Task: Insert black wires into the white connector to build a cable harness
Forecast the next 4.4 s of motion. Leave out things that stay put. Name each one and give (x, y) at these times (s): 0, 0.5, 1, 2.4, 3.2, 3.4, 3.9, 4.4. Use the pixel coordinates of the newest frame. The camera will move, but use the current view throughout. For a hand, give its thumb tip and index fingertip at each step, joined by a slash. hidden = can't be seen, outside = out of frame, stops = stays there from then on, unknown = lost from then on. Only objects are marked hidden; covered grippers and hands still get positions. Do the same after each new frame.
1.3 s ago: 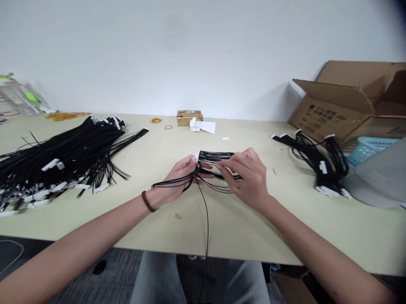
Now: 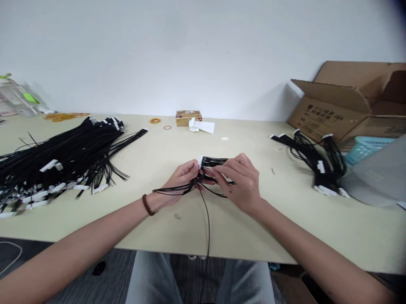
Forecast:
black wire harness with white connectors: (204, 173) (205, 173) (198, 160) (201, 169) (202, 170) (202, 171) (205, 174) (207, 173)
left hand: (203, 165)/(206, 173) (203, 164)/(204, 174) (191, 155)/(197, 160) (198, 159)/(199, 166) (197, 158)/(199, 167) (198, 160)/(200, 168) (202, 165)/(201, 175) (197, 159)/(199, 166)
right hand: (215, 170)/(214, 175) (214, 169)/(213, 174) (204, 187)/(195, 189) (214, 170)/(213, 175) (215, 171)/(213, 177) (215, 171)/(213, 178) (213, 174)/(209, 176) (211, 171)/(211, 160)

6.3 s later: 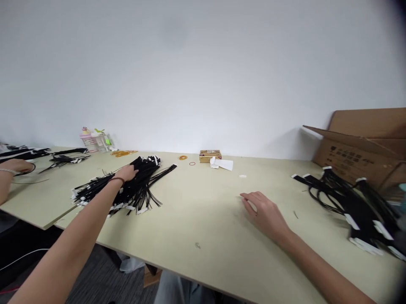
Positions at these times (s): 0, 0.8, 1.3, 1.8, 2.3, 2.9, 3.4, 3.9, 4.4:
black wire harness with loose ends: (130, 176) (165, 199) (205, 226) (226, 239) (226, 244) (223, 238) (226, 249) stops
right hand: (246, 200)/(240, 198) (239, 207)/(233, 207) (240, 197)/(234, 205) (239, 193)/(241, 202) (236, 196)/(238, 204) (237, 196)/(242, 202) (232, 205)/(237, 208) (232, 206)/(236, 209) (233, 202)/(233, 208)

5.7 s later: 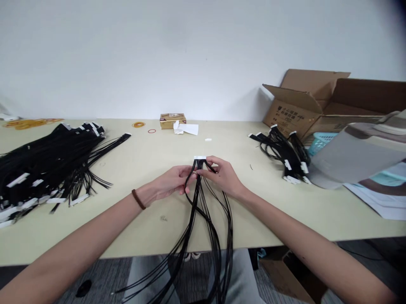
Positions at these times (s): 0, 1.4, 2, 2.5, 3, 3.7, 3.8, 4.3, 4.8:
black wire harness with loose ends: (200, 211) (153, 166) (156, 164) (153, 162) (153, 160) (156, 157) (154, 156) (154, 166) (152, 168)
left hand: (199, 180)/(202, 175) (147, 138)/(146, 147) (144, 131)/(149, 146) (139, 129)/(150, 139) (144, 132)/(151, 143) (148, 138)/(145, 141) (147, 137)/(145, 140) (145, 139)/(148, 141) (140, 136)/(146, 136)
right hand: (198, 170)/(201, 170) (205, 179)/(206, 179) (223, 150)/(217, 152) (216, 168)/(215, 166) (226, 156)/(222, 156) (233, 154)/(222, 154) (234, 154)/(222, 153) (238, 153)/(225, 148) (213, 176)/(199, 177)

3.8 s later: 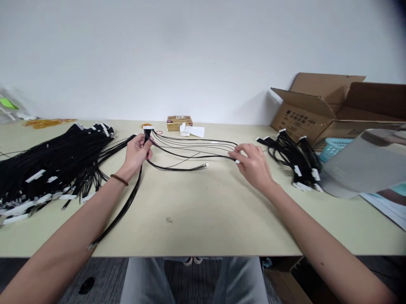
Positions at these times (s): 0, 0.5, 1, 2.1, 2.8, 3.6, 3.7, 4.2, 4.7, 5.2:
black wire harness with loose ends: (162, 158) (162, 167) (160, 169) (157, 169) (187, 184) (193, 190) (195, 191) (196, 189) (192, 191) (164, 172)
left hand: (156, 139)/(154, 142) (154, 140)/(157, 143) (149, 138)/(156, 138) (147, 136)/(146, 138) (181, 149)/(191, 147) (194, 161)/(199, 156) (195, 163)/(201, 156) (195, 163)/(199, 160) (199, 167)/(200, 169) (165, 138)/(162, 140)
right hand: (242, 159)/(230, 157) (246, 157)/(233, 152) (220, 180)/(207, 180) (229, 164)/(222, 160) (208, 175)/(205, 168) (191, 172)/(200, 172) (191, 174)/(203, 176) (199, 166)/(202, 174) (196, 172)/(201, 181) (199, 178)/(205, 187)

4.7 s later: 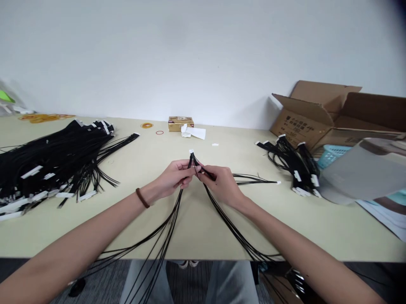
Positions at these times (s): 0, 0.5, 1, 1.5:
black wire harness with loose ends: (193, 193) (166, 172) (160, 168) (161, 171)
left hand: (202, 168)/(202, 170) (168, 138)/(165, 139) (165, 144)/(161, 149) (159, 137)/(158, 140)
right hand: (198, 173)/(203, 182) (201, 180)/(207, 189) (226, 160)/(223, 163) (216, 175)/(213, 159)

